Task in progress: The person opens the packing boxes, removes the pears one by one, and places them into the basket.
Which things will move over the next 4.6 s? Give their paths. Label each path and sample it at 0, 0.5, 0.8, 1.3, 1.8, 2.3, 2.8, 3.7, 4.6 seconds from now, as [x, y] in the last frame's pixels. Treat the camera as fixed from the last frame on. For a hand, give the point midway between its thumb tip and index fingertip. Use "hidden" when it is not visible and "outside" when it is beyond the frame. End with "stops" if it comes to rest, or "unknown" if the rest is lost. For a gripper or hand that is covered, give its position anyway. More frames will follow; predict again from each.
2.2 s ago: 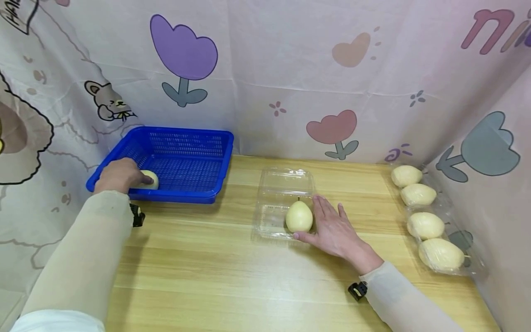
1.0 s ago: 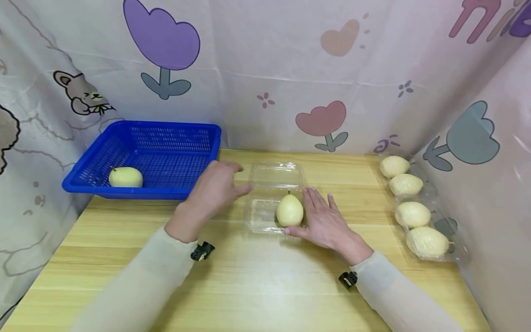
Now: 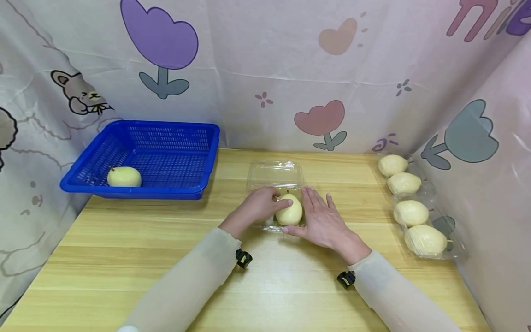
pale yellow pear: [289, 210] [289, 210] [289, 211] [286, 205] [285, 205] [284, 204] [279, 198] [168, 146] [145, 153]
left hand: [281, 199] [285, 207] [285, 214] [281, 204] [278, 206] [278, 206] [272, 202] [160, 147] [132, 153]

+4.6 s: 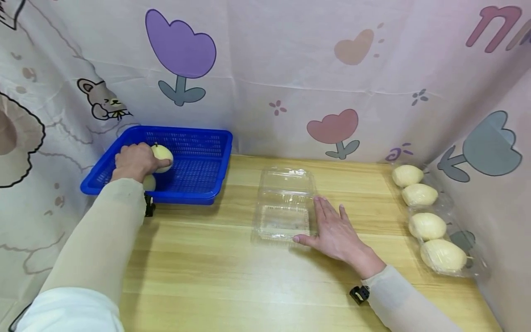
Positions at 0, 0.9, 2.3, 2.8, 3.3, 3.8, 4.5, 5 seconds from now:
pale yellow pear: [161, 158] [157, 166] [156, 166] [151, 167] stops
clear plastic clamshell box: [285, 206] [285, 206] [285, 206] [285, 206] [285, 206] [292, 216] [284, 224] [279, 228]
left hand: [148, 157] [144, 163] [139, 157] [180, 148] [257, 188] [285, 223] [294, 240] [295, 244]

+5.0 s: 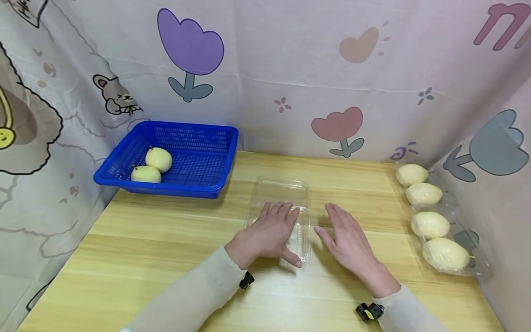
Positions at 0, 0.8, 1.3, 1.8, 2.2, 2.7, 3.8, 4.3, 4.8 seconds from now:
clear plastic clamshell box: [278, 219] [258, 229] [236, 240] [212, 261] [173, 250] [134, 242] [132, 237] stops
left hand: [296, 238] [273, 251] [248, 267] [217, 294] [178, 283] [130, 269] [173, 230] [217, 237] [237, 238]
right hand: [319, 218] [379, 219] [402, 219] [404, 219] [406, 219] [408, 218] [413, 221] [406, 225] [394, 226]

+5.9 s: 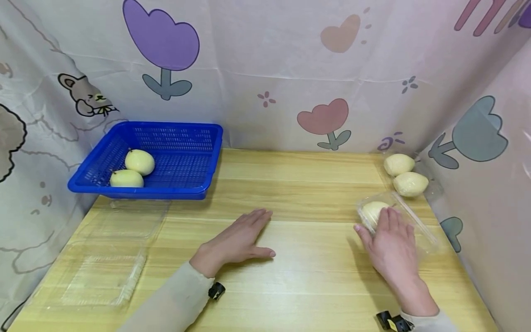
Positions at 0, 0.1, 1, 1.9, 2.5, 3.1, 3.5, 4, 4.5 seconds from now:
clear clamshell box with two pears: [396, 225] [381, 221] [318, 208] [302, 208] [282, 203] [279, 202] stops
left hand: [268, 234] [271, 234] [283, 219] [284, 223] [267, 219] [270, 235] [283, 236] [284, 229] [285, 228]
right hand: [369, 218] [356, 219] [301, 215] [310, 220] [293, 216] [287, 214] [291, 211] [289, 215] [289, 206]

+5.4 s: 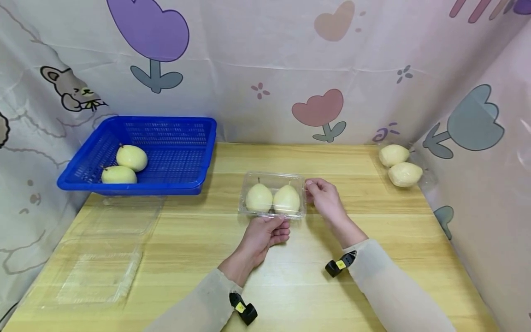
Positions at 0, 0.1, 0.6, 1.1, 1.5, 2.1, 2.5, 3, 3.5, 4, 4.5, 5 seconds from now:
right hand: [303, 182] [302, 184] [300, 190] [298, 196] [297, 199] [300, 200] [299, 201] [299, 202] [299, 202] [299, 202] [300, 204] [301, 198]

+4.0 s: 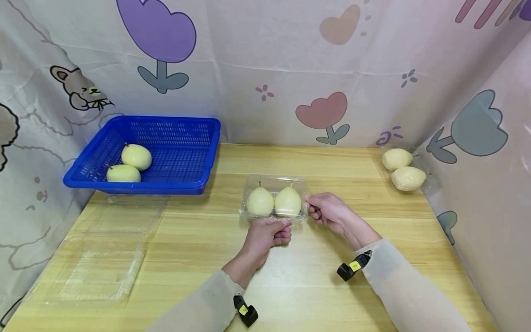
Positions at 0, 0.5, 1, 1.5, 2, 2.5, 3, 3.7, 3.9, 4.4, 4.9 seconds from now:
right hand: [302, 204] [303, 206] [304, 200] [302, 198] [303, 181] [309, 172] [311, 170] stops

